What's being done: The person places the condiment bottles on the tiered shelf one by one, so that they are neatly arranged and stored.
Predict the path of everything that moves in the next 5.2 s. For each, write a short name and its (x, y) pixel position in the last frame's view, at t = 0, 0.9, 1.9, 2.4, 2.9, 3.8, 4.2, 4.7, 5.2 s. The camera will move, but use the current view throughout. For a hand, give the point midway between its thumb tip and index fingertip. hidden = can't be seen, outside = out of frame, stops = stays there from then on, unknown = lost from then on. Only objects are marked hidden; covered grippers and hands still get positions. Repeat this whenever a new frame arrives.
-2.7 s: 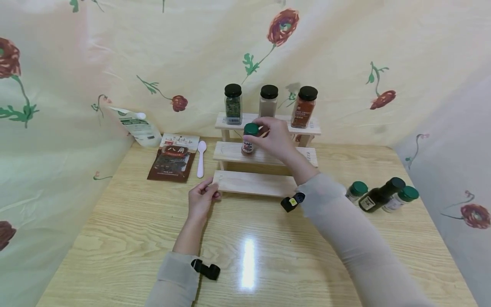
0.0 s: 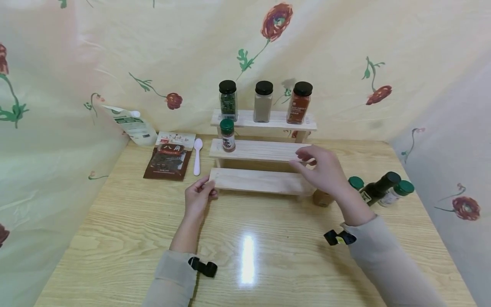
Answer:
silver-lidded jar of brown spice: (322, 198) (322, 198) (327, 191) (327, 176) (313, 159) (279, 142) (267, 138) (261, 135) (260, 134)
right hand: (300, 158) (344, 172) (335, 187) (335, 170) (319, 151) (285, 134) (273, 129) (265, 125) (265, 123)

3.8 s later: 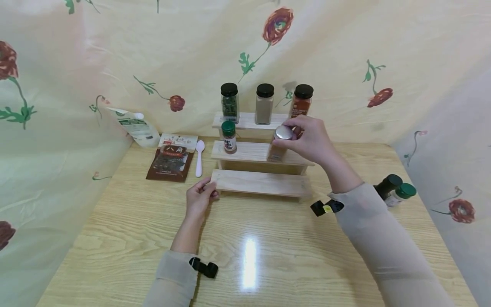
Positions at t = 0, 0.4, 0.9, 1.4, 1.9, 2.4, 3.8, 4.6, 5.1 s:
silver-lidded jar of brown spice: (279, 144) (268, 140) (262, 137) stops
small green-capped shaker of pale spice: (350, 189) (350, 189) (350, 189) (350, 189) (350, 189) (350, 189) (351, 190) (343, 190) (342, 177)
right hand: (286, 136) (274, 131) (266, 127) (266, 125) (292, 134) (316, 149) (357, 177) (348, 186) (349, 172)

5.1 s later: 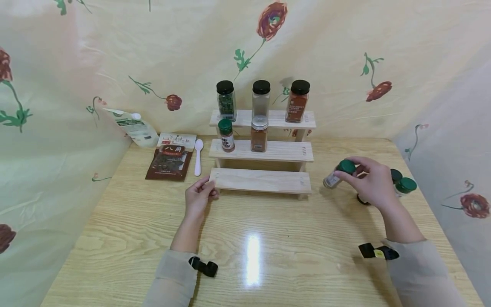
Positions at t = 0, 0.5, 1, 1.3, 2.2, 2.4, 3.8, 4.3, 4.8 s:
small green-capped shaker of pale spice: (339, 174) (331, 159) (318, 145) (304, 139) (292, 136) stops
right hand: (348, 168) (340, 150) (326, 135) (312, 129) (301, 126) (307, 129) (370, 155) (404, 160) (399, 170)

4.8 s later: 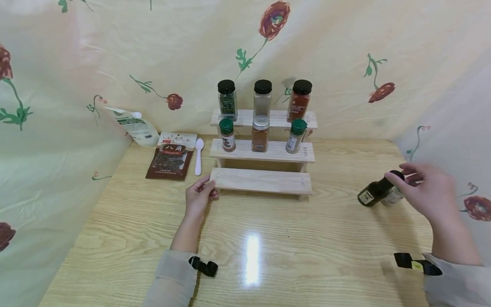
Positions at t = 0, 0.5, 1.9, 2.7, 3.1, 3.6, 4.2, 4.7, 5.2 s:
dark sauce bottle with black cap: (380, 189) (374, 188) (305, 176) (270, 168) (255, 165) (246, 164) stops
right hand: (401, 172) (390, 181) (317, 168) (277, 158) (259, 155) (248, 154) (249, 154) (284, 163) (324, 168)

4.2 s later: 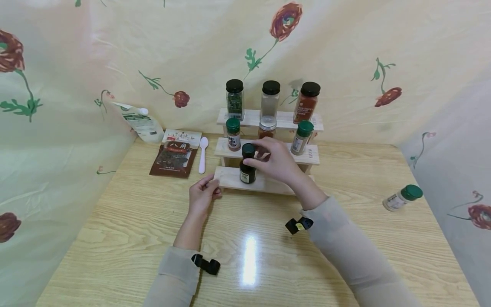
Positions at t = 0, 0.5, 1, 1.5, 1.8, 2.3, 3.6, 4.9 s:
green-capped shaker with white label: (403, 198) (403, 198) (403, 198) (403, 198) (403, 198) (409, 197) (369, 189) (304, 175)
right hand: (255, 154) (290, 164) (330, 170) (391, 170) (418, 178) (420, 186) (371, 184) (310, 171)

